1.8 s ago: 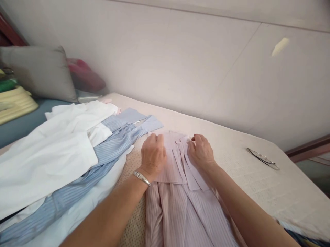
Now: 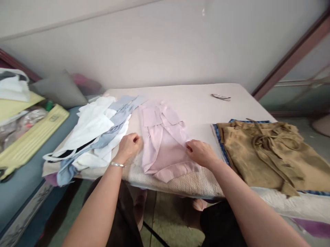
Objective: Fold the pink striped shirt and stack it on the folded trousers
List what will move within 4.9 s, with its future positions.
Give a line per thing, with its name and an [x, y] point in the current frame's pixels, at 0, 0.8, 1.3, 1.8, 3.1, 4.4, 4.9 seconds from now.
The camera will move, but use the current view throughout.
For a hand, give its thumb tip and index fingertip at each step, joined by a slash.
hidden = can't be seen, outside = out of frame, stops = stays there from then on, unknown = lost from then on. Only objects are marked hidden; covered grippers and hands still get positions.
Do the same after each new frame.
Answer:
left hand: [138, 140]/[138, 143] [144, 141]/[141, 144] [139, 181]/[147, 172] [142, 179]/[150, 167] [136, 172]/[140, 168] [145, 177]/[154, 171] [145, 174]/[151, 172]
right hand: [188, 149]/[190, 151] [202, 140]/[203, 142] [211, 158]/[201, 152] unknown

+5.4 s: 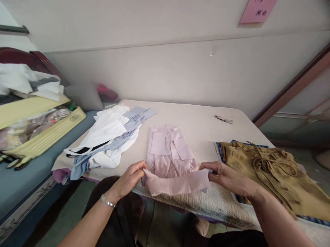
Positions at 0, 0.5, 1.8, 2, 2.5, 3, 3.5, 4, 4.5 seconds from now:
pink striped shirt: [173, 163] [169, 145] [165, 146] [166, 145] stops
left hand: [145, 171]/[143, 175] [150, 130]/[149, 135] [150, 130]/[150, 135] [146, 128]/[148, 133] [151, 132]/[151, 131] [152, 130]/[151, 133] [149, 127]/[150, 133] [151, 131]/[150, 134] [151, 132]/[151, 135]
right hand: [208, 177]/[199, 177] [179, 129]/[182, 134] [163, 123]/[164, 124] [155, 126]/[158, 129] [158, 128]/[158, 128] [190, 132]/[191, 134] [186, 132]/[186, 135] [185, 132]/[186, 135] [185, 128]/[186, 130]

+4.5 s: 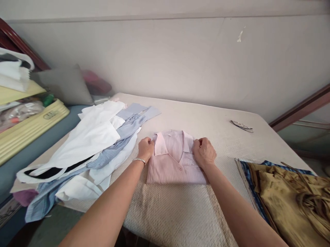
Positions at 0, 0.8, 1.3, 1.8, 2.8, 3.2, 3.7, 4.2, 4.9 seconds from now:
pink striped shirt: [175, 158] [174, 158] [176, 159] [173, 159] [180, 170] [180, 170] [202, 182] outside outside
left hand: [153, 141]/[152, 145] [151, 140]/[153, 144] [145, 136]/[149, 139] [153, 144]/[149, 146] [156, 152]/[154, 152] [158, 159]/[156, 164] [191, 167]/[184, 158] outside/[308, 192] [305, 220]/[280, 194]
right hand: [198, 139]/[198, 141] [161, 133]/[161, 129] [151, 143]/[155, 135] [186, 153]/[188, 144] [206, 176]/[208, 180] [203, 169]/[202, 176] [239, 175]/[238, 176] outside outside

